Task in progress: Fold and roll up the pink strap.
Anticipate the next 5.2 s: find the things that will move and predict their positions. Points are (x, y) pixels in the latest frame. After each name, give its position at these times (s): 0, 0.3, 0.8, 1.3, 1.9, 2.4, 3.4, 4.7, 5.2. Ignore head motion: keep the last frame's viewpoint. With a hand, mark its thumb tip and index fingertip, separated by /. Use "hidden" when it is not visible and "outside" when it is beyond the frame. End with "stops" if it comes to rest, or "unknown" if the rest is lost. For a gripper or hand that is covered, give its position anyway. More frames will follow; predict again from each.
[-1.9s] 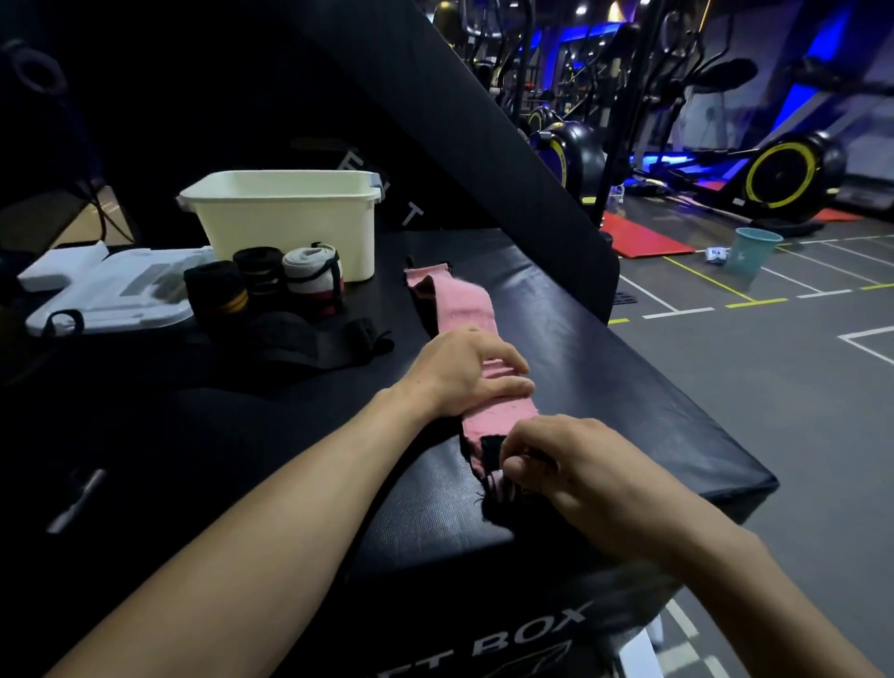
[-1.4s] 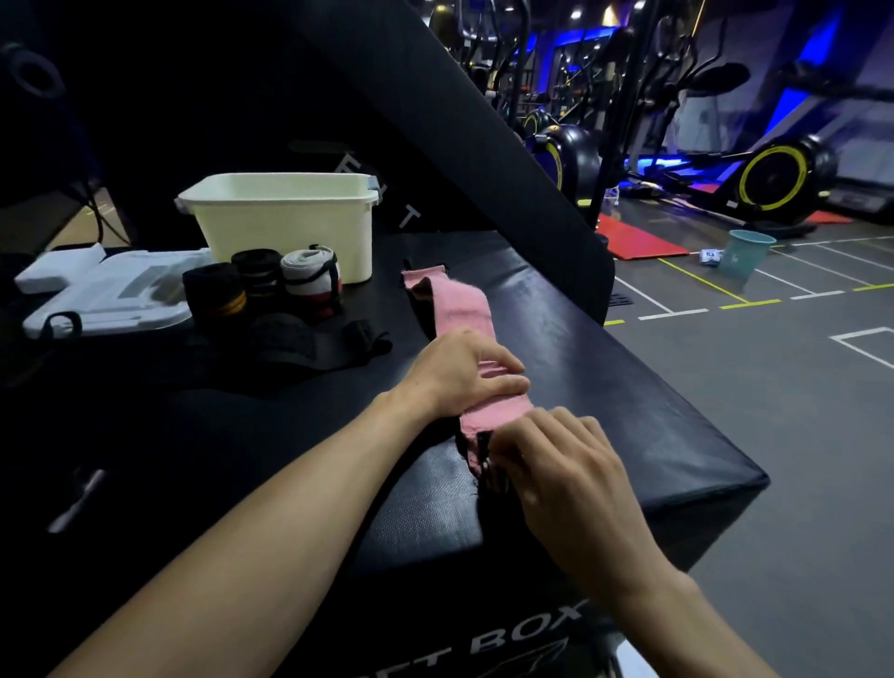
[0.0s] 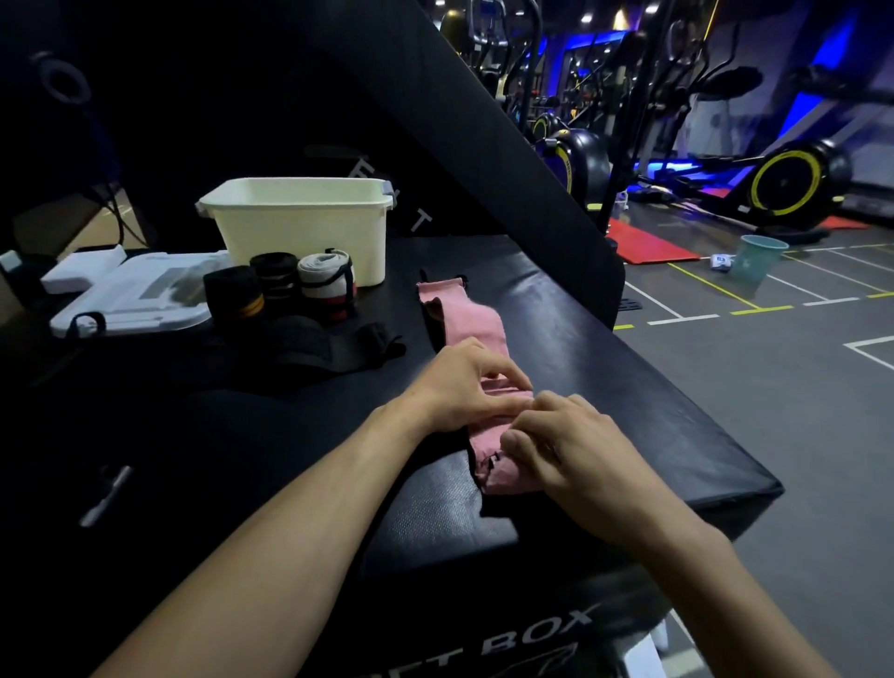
pink wrist wrap strap: (487, 382) (485, 379) (482, 372) (494, 390) (492, 391) (491, 386) (493, 388) (491, 385) (495, 405)
left hand: (530, 400)/(529, 388) (516, 401)/(524, 387) (466, 328)/(443, 312) (481, 342)/(457, 345) (456, 335)/(463, 292) (454, 325)/(450, 322) (515, 356)/(501, 339) (513, 351)/(500, 334) (523, 372)/(489, 352)
right hand: (499, 431)/(503, 446) (494, 419)/(505, 411) (499, 480)/(502, 432) (507, 492)/(504, 444) (512, 482)/(510, 445) (508, 481)/(508, 444) (507, 455)/(513, 442) (506, 499)/(501, 433) (507, 496)/(507, 445)

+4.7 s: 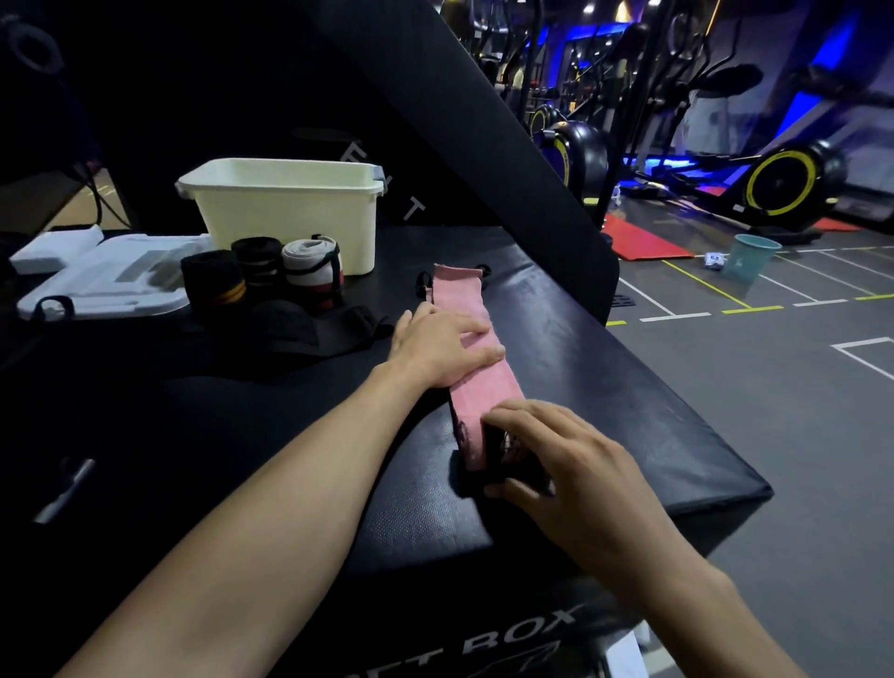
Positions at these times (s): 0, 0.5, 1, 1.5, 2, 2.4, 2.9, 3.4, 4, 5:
pink wrist wrap strap: (479, 380) (482, 401) (479, 396) (469, 384) (476, 389) (475, 387) (474, 375) (472, 389) (466, 369) (462, 357)
left hand: (504, 345)/(490, 327) (513, 368)/(479, 346) (507, 360)/(477, 346) (480, 352)/(419, 343) (478, 355)/(440, 352) (467, 330)/(445, 313) (456, 330)/(455, 315) (466, 344)/(463, 334) stops
right hand: (491, 500)/(487, 432) (491, 498)/(493, 444) (487, 449)/(479, 448) (473, 427)/(470, 403) (475, 428)/(497, 432) (474, 496)/(489, 426) (482, 457)/(483, 409) (467, 469)/(481, 455) (460, 387)/(472, 411) (441, 377)/(457, 382)

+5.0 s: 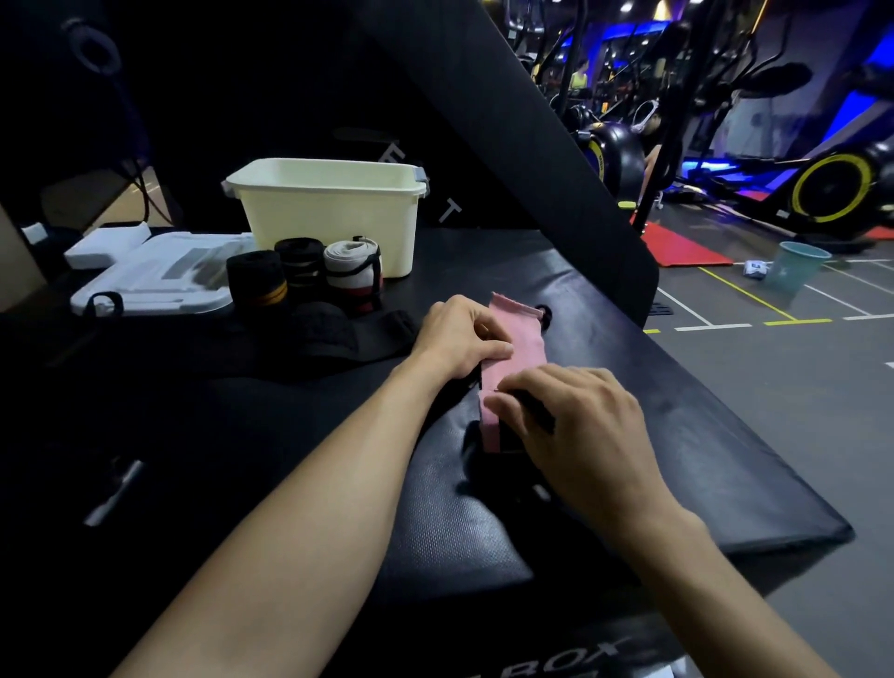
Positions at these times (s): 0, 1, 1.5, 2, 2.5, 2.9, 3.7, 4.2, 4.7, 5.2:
pink wrist wrap strap: (508, 369) (518, 386) (516, 382) (514, 380) (528, 369) (592, 360) (595, 433) (542, 453) (542, 411) (537, 416)
left hand: (510, 353)/(507, 345) (527, 376)/(520, 364) (524, 364)/(519, 359) (503, 366)/(520, 364) (490, 368)/(531, 375) (546, 359)/(554, 358) (597, 409)/(560, 365) (568, 465)/(526, 377) (533, 414)/(506, 342) (553, 419)/(526, 350)
right hand: (493, 392)/(508, 397) (494, 428)/(507, 390) (515, 363)/(504, 351) (503, 379)/(512, 356) (508, 411)/(525, 336) (578, 360)/(599, 339) (655, 377)/(543, 380) (557, 418)/(500, 387) (567, 416)/(520, 367) (566, 386)/(499, 376)

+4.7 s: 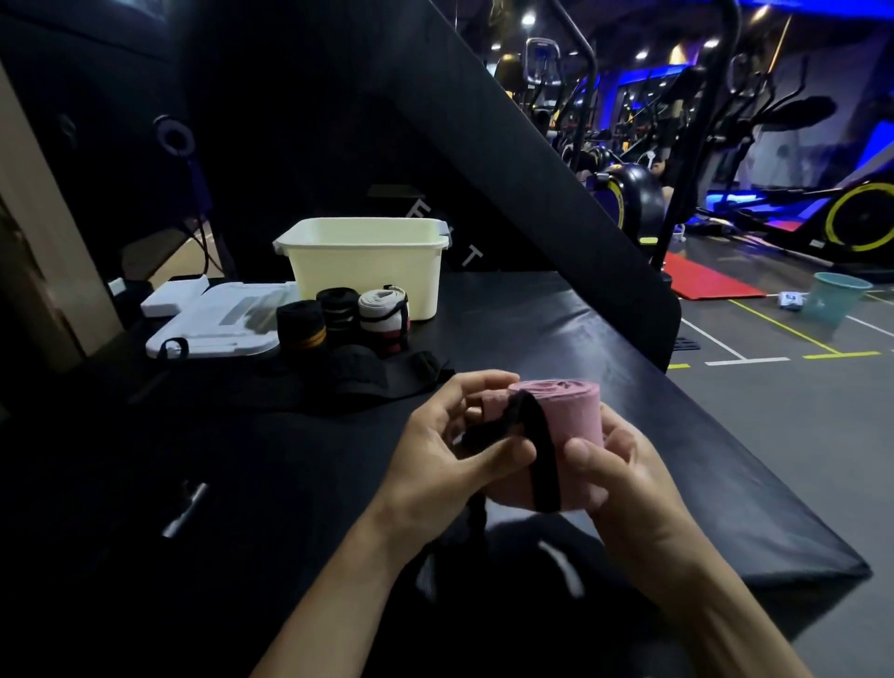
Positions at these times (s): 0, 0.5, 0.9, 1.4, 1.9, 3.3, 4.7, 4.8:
pink wrist wrap strap: (546, 445) (543, 448) (569, 498) (607, 440) (611, 454) (566, 473) (525, 453) (534, 457)
left hand: (536, 446)/(516, 383) (552, 450)/(533, 390) (567, 505)/(545, 427) (553, 448)/(523, 418) (512, 432)/(514, 410) (526, 430)/(535, 443) (468, 418)/(468, 420) (474, 414)/(476, 425)
right hand: (562, 448)/(529, 405) (568, 422)/(510, 413) (565, 476)/(495, 440) (601, 459)/(620, 410) (617, 469)/(611, 421) (606, 460)/(528, 443) (503, 493)/(529, 407) (503, 501)/(543, 404)

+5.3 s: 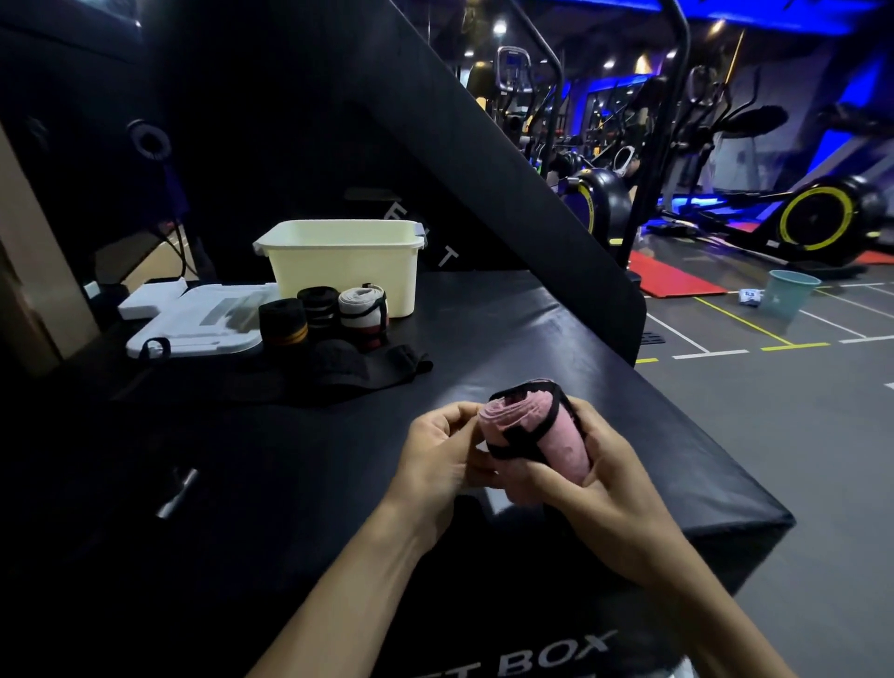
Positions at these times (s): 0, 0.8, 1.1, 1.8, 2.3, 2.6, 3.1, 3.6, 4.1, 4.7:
pink wrist wrap strap: (536, 439) (529, 427) (536, 434) (520, 445) (524, 464) (538, 450) (517, 453) (466, 436) (471, 441) (497, 411)
left hand: (500, 410)/(506, 420) (490, 424)/(501, 420) (495, 429)/(502, 424) (475, 419)/(484, 413) (487, 431)/(493, 435) (501, 429)/(506, 426) (512, 454)/(506, 400) (462, 462)/(463, 380) (497, 469)/(456, 417) (503, 411)/(471, 393)
right hand: (510, 471)/(521, 411) (504, 463)/(529, 383) (519, 470)/(527, 400) (487, 493)/(513, 407) (512, 528)/(506, 437) (530, 483)/(522, 418) (499, 487)/(526, 394) (559, 428)/(560, 436) (550, 412)/(543, 434) (544, 408)/(544, 428)

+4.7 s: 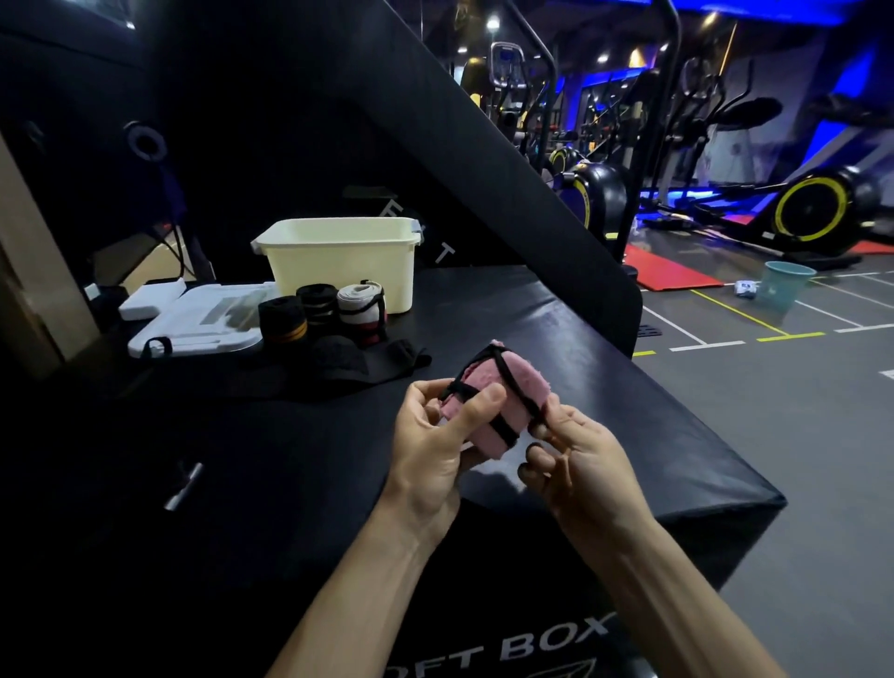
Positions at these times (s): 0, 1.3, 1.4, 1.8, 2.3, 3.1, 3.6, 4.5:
pink wrist wrap strap: (494, 400) (516, 444) (516, 444) (507, 449) (512, 455) (492, 435) (508, 420) (494, 411)
left hand: (499, 398)/(469, 384) (498, 428)/(498, 425) (492, 424)/(487, 430) (483, 418)/(471, 427) (492, 423)/(497, 419) (462, 419)/(480, 427) (480, 424)/(501, 428) (480, 424)/(502, 421)
right hand: (540, 396)/(540, 415) (531, 419)/(533, 431) (529, 420)/(531, 424) (526, 414)/(521, 411) (525, 414)/(524, 422) (457, 467)/(479, 386) (500, 435)/(498, 376) (490, 425)/(487, 393)

